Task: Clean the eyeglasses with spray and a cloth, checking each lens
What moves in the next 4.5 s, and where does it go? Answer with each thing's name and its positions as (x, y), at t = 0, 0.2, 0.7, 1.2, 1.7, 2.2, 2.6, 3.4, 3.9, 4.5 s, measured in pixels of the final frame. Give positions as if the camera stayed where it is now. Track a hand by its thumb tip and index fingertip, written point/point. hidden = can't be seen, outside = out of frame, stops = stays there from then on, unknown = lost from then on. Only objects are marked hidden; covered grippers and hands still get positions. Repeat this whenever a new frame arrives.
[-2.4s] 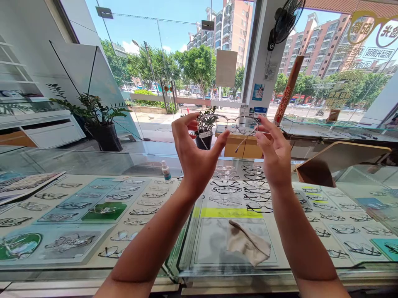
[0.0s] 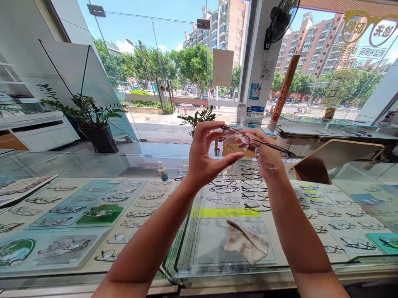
thin-rimmed eyeglasses: (252, 147) (249, 142) (239, 139) (243, 141) (229, 141) (187, 175) hidden hidden hidden hidden
black-framed eyeglasses: hidden hidden hidden hidden hidden hidden hidden hidden (211, 162) (239, 168)
left hand: (245, 159)/(226, 125) (244, 155)/(223, 124) (235, 148)/(212, 117) (229, 145)/(234, 148) (224, 148)/(230, 162) (156, 158)/(161, 169) (159, 160)/(163, 172) (166, 160)/(167, 172) (182, 162)/(179, 175) (239, 227)/(238, 227)
right hand: (245, 134)/(241, 133) (240, 142)/(240, 137) (270, 124)/(242, 134) (233, 154)/(232, 136) (226, 158)/(225, 147) (197, 180)/(201, 177) (192, 189)/(195, 185) (193, 176)/(193, 178) (215, 165)/(216, 167) (240, 170)/(239, 168)

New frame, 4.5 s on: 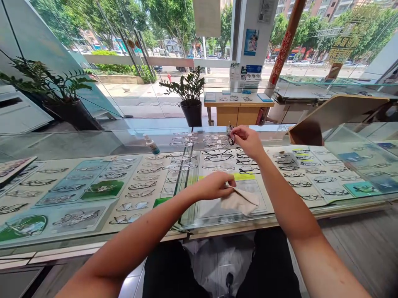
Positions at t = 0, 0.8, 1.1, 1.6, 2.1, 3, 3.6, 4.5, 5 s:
black-framed eyeglasses: (231, 135) (219, 144) (210, 147) (212, 148) (214, 150) (226, 133) (245, 125) (221, 143) (211, 151)
small spray bottle: (152, 146) (152, 146) (152, 146) (152, 146) (152, 146) (152, 146) (147, 142) (184, 146) (191, 149)
beige cleaning cloth: (240, 200) (225, 200) stops
left hand: (232, 189)/(232, 189) (211, 153)/(207, 158) (210, 150)/(208, 154) (209, 149)/(208, 151) (193, 139)/(194, 146) (213, 154)/(215, 149) (156, 141)/(135, 137) (163, 125)/(187, 149) (194, 139)/(196, 160)
right hand: (232, 136)/(231, 135) (225, 141)/(219, 143) (215, 151)/(209, 151) (213, 149)/(215, 152) (218, 148)/(223, 152) (229, 134)/(230, 135) (248, 126)/(247, 128) (219, 143)/(219, 147) (211, 151)/(212, 156)

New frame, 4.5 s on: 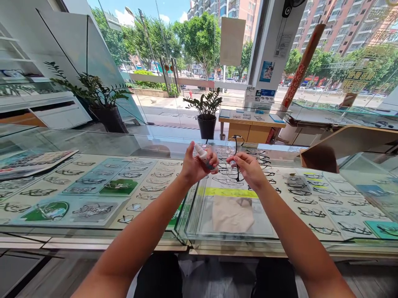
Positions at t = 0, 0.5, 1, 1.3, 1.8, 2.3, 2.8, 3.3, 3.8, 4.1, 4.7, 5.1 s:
black-framed eyeglasses: (236, 157) (226, 164) (231, 159) (233, 158) (236, 156) (232, 160) (233, 159) (243, 154) (248, 150) stops
small spray bottle: (204, 156) (208, 160) (214, 166) (213, 163) (209, 163) (220, 172) (212, 162) (167, 147) (170, 150) (173, 153) stops
beige cleaning cloth: (233, 214) (233, 214) (233, 214) (233, 214) (233, 214) (233, 214) (233, 214) (233, 214) (233, 214) (233, 214) (230, 206) (230, 206)
left hand: (190, 137)/(205, 159) (213, 152)/(210, 171) (218, 157)/(212, 175) (215, 156)/(210, 173) (213, 155)/(207, 172) (227, 170)/(212, 181) (213, 155)/(208, 172) (174, 151)/(169, 149) (175, 142)/(166, 137) (226, 186)/(211, 188) (219, 191)/(211, 191) (220, 190)/(215, 192)
right hand: (234, 157)/(233, 161) (226, 164)/(226, 168) (232, 158)/(231, 162) (234, 156)/(232, 160) (237, 155)/(235, 158) (231, 159)/(230, 163) (234, 156)/(233, 160) (247, 148)/(244, 151) (252, 144)/(249, 148) (254, 142)/(251, 146) (253, 144)/(249, 148) (252, 145)/(249, 148)

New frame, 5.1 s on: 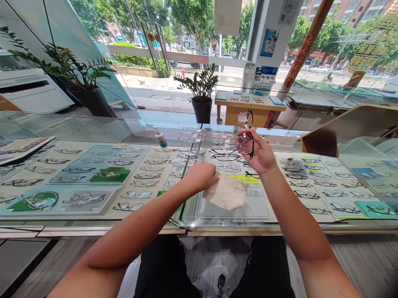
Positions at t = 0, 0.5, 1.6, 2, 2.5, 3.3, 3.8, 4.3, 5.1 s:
black-framed eyeglasses: (246, 133) (248, 134) (237, 141) (227, 150) (252, 132) (248, 133) (247, 134) stops
beige cleaning cloth: (226, 193) (224, 193) (223, 173) (211, 153) (236, 198) (226, 209) (226, 209) (226, 209) (225, 198)
left hand: (216, 177)/(211, 179) (223, 179)/(214, 174) (230, 160)/(221, 160) (210, 139)/(206, 142) (229, 177)/(221, 175) (225, 172)/(224, 173) (224, 162)/(223, 162) (219, 190)/(219, 188) (227, 182)/(218, 178)
right hand: (251, 128)/(247, 132) (252, 128)/(248, 131) (232, 140)/(230, 144) (227, 146)/(226, 153) (255, 128)/(250, 133) (252, 130)/(246, 135) (252, 130)/(246, 135) (251, 131)/(245, 136) (248, 132)/(244, 138)

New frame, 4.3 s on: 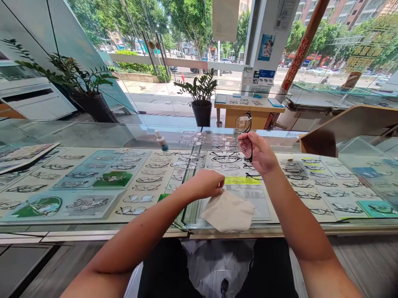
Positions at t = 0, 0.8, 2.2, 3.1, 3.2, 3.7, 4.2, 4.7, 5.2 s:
black-framed eyeglasses: (244, 135) (243, 137) (235, 143) (228, 145) (231, 145) (226, 147) (228, 144) (225, 145) (229, 145)
beige cleaning cloth: (228, 211) (226, 199) (226, 162) (221, 171) (224, 170) (225, 173) (224, 168) (219, 167) (224, 166)
left hand: (220, 192)/(220, 190) (227, 183)/(219, 180) (227, 158)/(219, 151) (231, 167)/(232, 156) (231, 167)/(233, 157) (231, 166)/(231, 168) (234, 166)/(234, 157) (225, 152)/(225, 162) (233, 166)/(232, 156)
right hand: (249, 133)/(244, 138) (247, 134)/(243, 140) (232, 143)/(228, 147) (230, 145)/(230, 151) (231, 145)/(231, 150) (229, 147)/(228, 153) (231, 145)/(229, 148) (227, 148)/(228, 153) (231, 145)/(231, 150)

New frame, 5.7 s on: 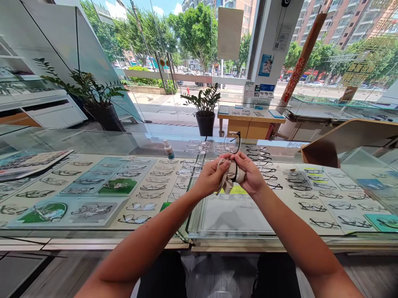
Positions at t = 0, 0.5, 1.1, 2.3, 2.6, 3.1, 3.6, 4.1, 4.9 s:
black-framed eyeglasses: (234, 154) (231, 154) (237, 152) (224, 168) (225, 167) (226, 166) (238, 154) (233, 161) (243, 151)
beige cleaning cloth: (229, 175) (227, 176) (229, 171) (217, 167) (221, 163) (221, 166) (223, 166) (228, 180) (230, 170)
left hand: (232, 162)/(233, 171) (236, 170)/(234, 166) (223, 156)/(226, 166) (215, 150)/(217, 162) (225, 163)/(223, 156) (216, 150)/(218, 158) (213, 154)/(219, 152) (226, 164)/(228, 164) (229, 161)/(220, 164)
right hand: (235, 156)/(235, 161) (233, 157)/(233, 162) (239, 153)/(237, 157) (225, 167)/(224, 170) (227, 165)/(226, 169) (225, 164)/(225, 168) (241, 151)/(239, 156) (235, 156)/(235, 163) (241, 149)/(241, 153)

